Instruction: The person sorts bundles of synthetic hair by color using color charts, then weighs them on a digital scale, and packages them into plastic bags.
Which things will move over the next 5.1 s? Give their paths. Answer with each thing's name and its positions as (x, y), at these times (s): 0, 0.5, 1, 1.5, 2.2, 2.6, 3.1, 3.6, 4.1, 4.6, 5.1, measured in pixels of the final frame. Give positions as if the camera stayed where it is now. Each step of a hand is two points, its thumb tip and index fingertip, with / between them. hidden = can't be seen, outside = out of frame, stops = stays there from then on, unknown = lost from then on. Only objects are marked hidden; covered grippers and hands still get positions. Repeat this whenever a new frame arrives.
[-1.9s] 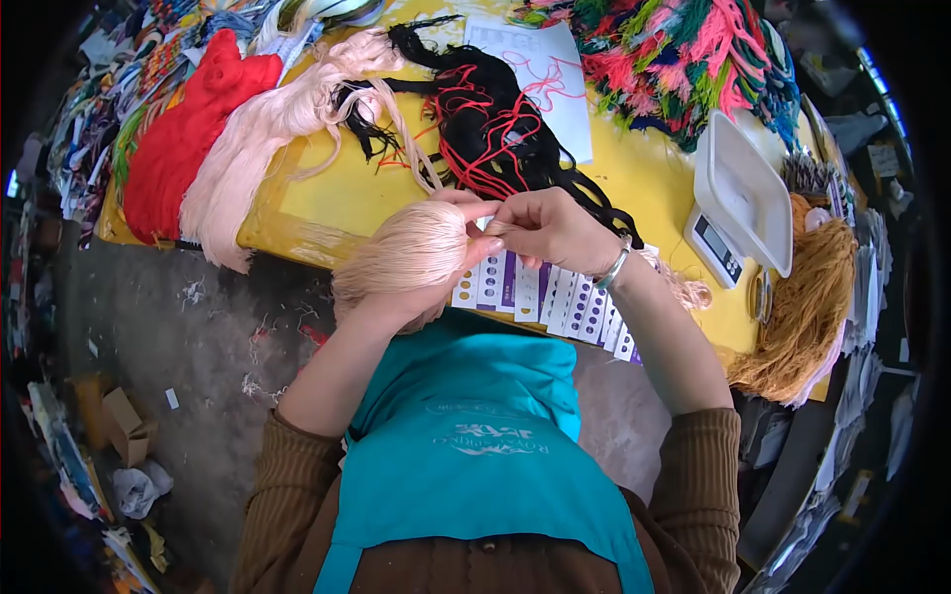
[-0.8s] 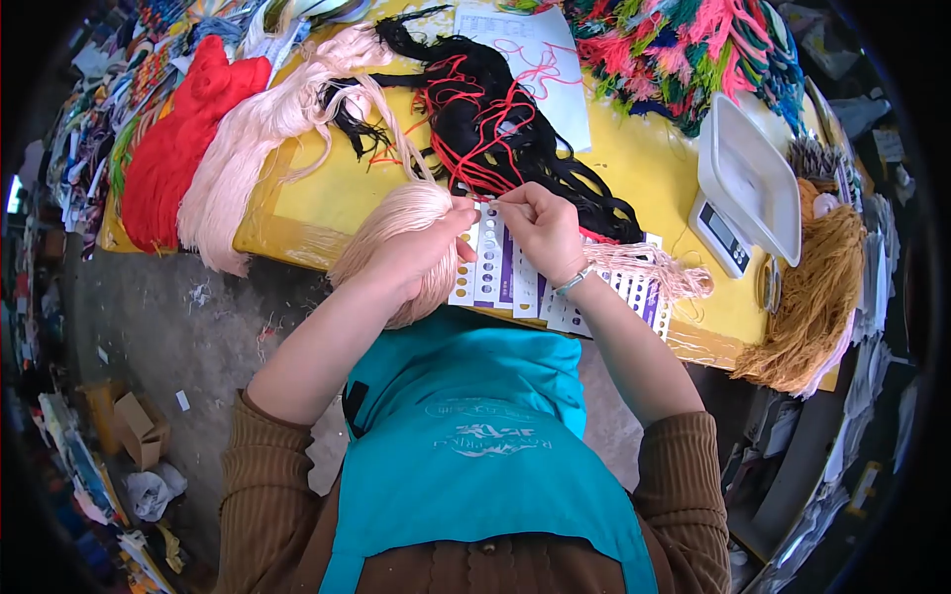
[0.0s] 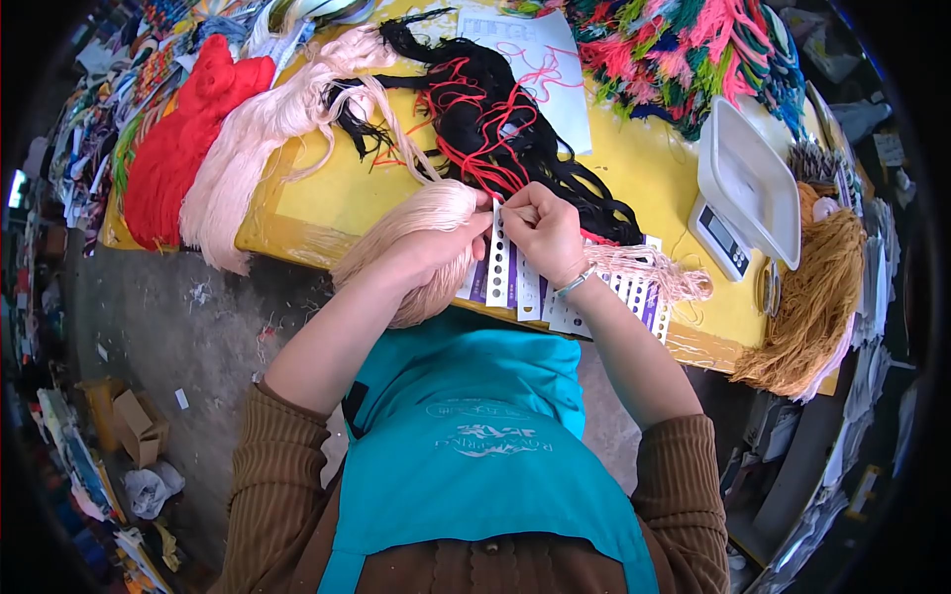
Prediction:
large peach thread skein: (419, 235) (422, 230) (386, 234) (391, 230) (433, 239) (337, 252) (347, 236) (382, 227) (302, 208) (251, 169) (249, 230)
thin peach thread bunch: (646, 269) (650, 271) (647, 271) (650, 271) (650, 272) (412, 193) (435, 227) (459, 217) (399, 211) (365, 126) (330, 163)
white and purple punched card: (499, 255) (498, 255) (490, 264) (491, 264) stops
left hand: (493, 214)/(493, 206) (496, 211)/(500, 220) (444, 214)/(443, 225) (461, 203)/(462, 216) (495, 234)/(488, 231) (320, 179)/(319, 192) (404, 222)/(406, 201) (440, 215)/(432, 215) (348, 189)/(355, 192) (249, 15)/(260, 11) (209, 169)/(314, 115)
right hand: (508, 214)/(513, 213) (508, 212)/(512, 206) (496, 221)/(500, 214) (491, 220)/(499, 214) (487, 212)/(495, 200) (479, 211)/(495, 208) (500, 231)/(493, 209) (502, 220)/(505, 215) (490, 234)/(493, 215) (487, 233)/(491, 214) (463, 220)/(464, 194)

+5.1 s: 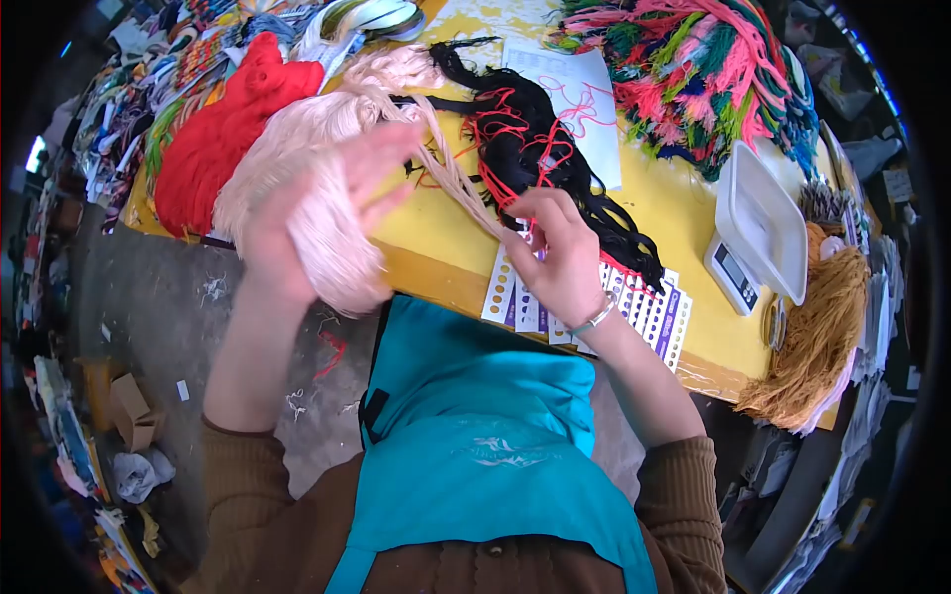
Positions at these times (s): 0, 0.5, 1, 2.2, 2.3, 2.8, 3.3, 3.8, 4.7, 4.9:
large peach thread skein: (324, 226) (381, 265) (385, 263) (339, 270) (336, 269) (285, 297) hidden hidden (329, 322) (323, 312)
thin peach thread bunch: hidden hidden (466, 246) (436, 219) (441, 214) (539, 100) hidden hidden (782, 248) (782, 248)
left hand: (298, 159)/(393, 127) (433, 264)/(459, 218) (425, 273)/(449, 231) (396, 233)/(419, 217) (385, 230)/(416, 218) (156, 312)/(158, 324) unknown
right hand: (511, 242)/(514, 219) (462, 270)/(471, 256) (490, 264)/(487, 243) (450, 239)/(435, 253) (459, 229)/(442, 245) (791, 32)/(778, 31) unknown

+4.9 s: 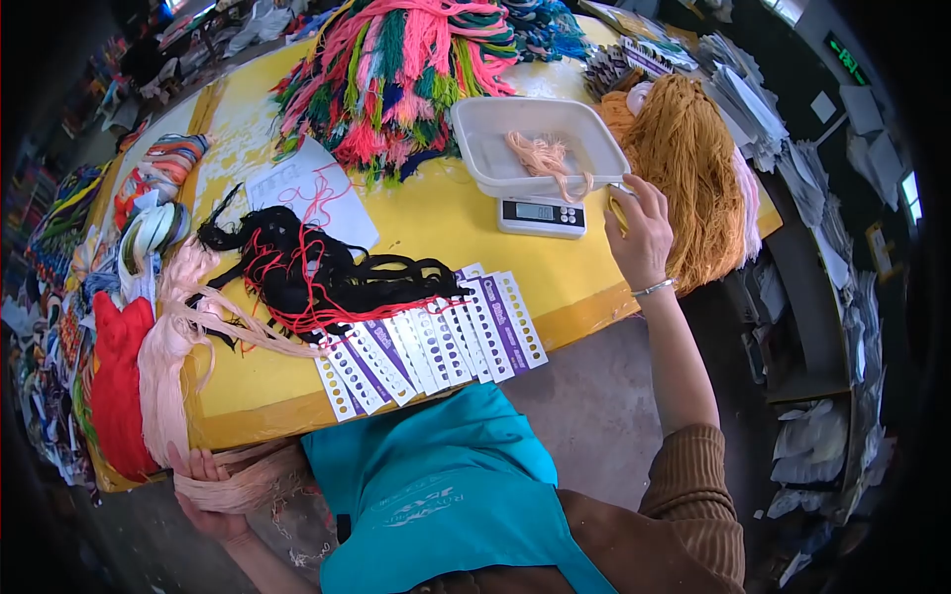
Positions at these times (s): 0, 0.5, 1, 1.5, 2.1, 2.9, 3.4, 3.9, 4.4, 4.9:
large peach thread skein: (238, 483) (242, 482) (232, 425) (249, 394) (256, 390) (232, 442) (212, 514) (223, 517) (236, 520) (245, 491)
thin peach thread bunch: (545, 157) (541, 156) (483, 180) (374, 267) (392, 258) (487, 173) (640, 72) (584, 110) (521, 158) (526, 160)
left hand: (175, 488)/(172, 450) (165, 486)/(161, 434) (244, 411)/(260, 404) (291, 351)/(310, 331) (290, 337)/(301, 325) (175, 390)/(183, 406) (127, 540)/(127, 541) unknown
right hand: (614, 214)/(616, 194) (580, 206)/(582, 191) (405, 205)/(390, 222) (310, 330)/(306, 345) (326, 317)/(319, 337) (583, 10)/(570, 13) unknown

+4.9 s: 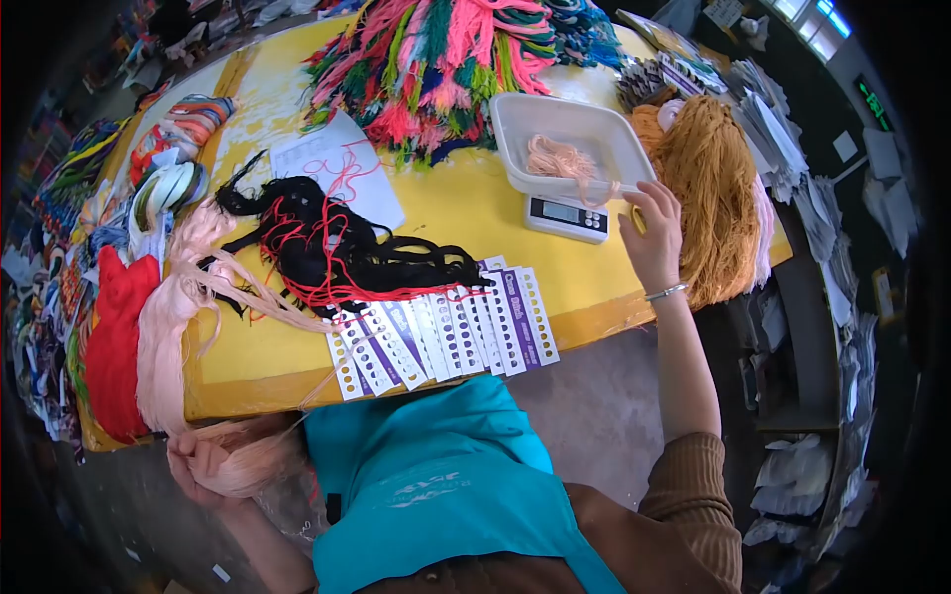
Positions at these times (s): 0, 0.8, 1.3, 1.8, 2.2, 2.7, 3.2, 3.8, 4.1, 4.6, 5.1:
large peach thread skein: (241, 463) (247, 460) (240, 432) (299, 383) (307, 369) (301, 368) (315, 356) (317, 348) (312, 351) (298, 356) (306, 358)
thin peach thread bunch: (562, 160) (561, 159) (504, 197) (450, 255) (466, 246) (474, 241) (474, 240) (477, 238) (478, 238) (475, 238) (469, 239)
left hand: (168, 451)/(171, 430) (173, 472)/(168, 417) (215, 422)/(209, 384) (355, 352)/(350, 335) (355, 328)/(366, 333) (351, 325)/(363, 324) (368, 321)/(372, 315) (373, 318)/(379, 330) (356, 328)/(356, 343) (343, 317)/(347, 341) (363, 324)/(374, 343)
right hand: (626, 218)/(631, 197) (595, 213)/(598, 201) (454, 276)/(464, 279) (364, 363)/(365, 363) (372, 335)/(370, 324) (379, 315)/(383, 307) (380, 314)/(387, 308) (382, 317)/(385, 312) (379, 318)/(381, 310) (376, 320)/(382, 310) (368, 320)/(380, 305)

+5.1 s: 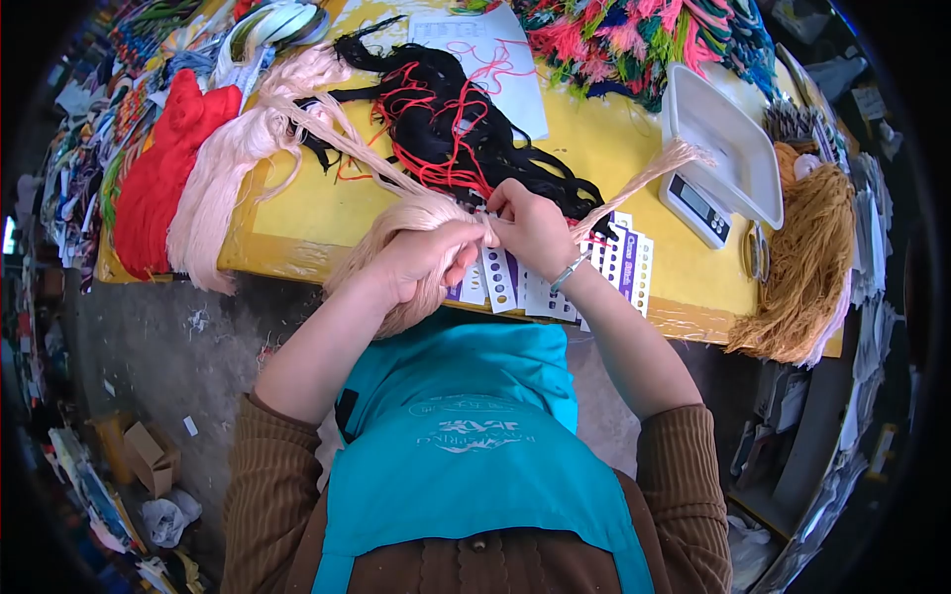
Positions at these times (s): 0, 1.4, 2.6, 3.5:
large peach thread skein: (398, 238) (327, 246) (260, 211) (245, 257)
thin peach thread bunch: (632, 186) (421, 224) (376, 174) (393, 169)
left hand: (482, 224)/(483, 249) (372, 229)/(374, 210) (290, 131)/(303, 128) (222, 209)/(315, 149)
right hand: (481, 221)/(498, 211) (491, 236)/(492, 216) (475, 238)/(486, 214) (357, 244)/(358, 226)

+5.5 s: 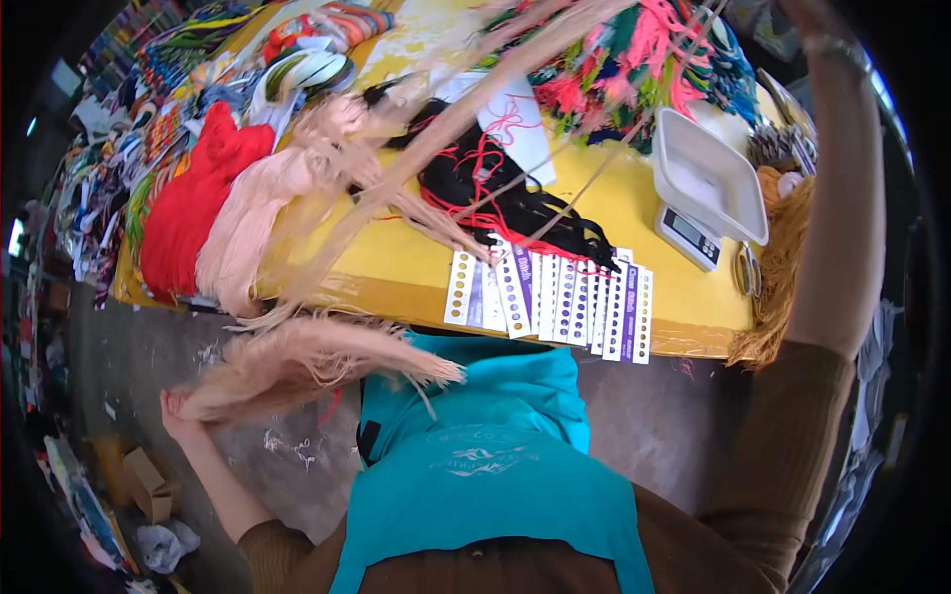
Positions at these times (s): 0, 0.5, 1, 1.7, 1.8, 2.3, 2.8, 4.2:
large peach thread skein: (290, 364) (284, 378) (279, 394) (318, 350) (319, 349) (327, 341) (377, 297) (318, 332)
thin peach thread bunch: (475, 104) (633, 145) (721, 186) (724, 196) (724, 196) (724, 193) (657, 201) (587, 225)

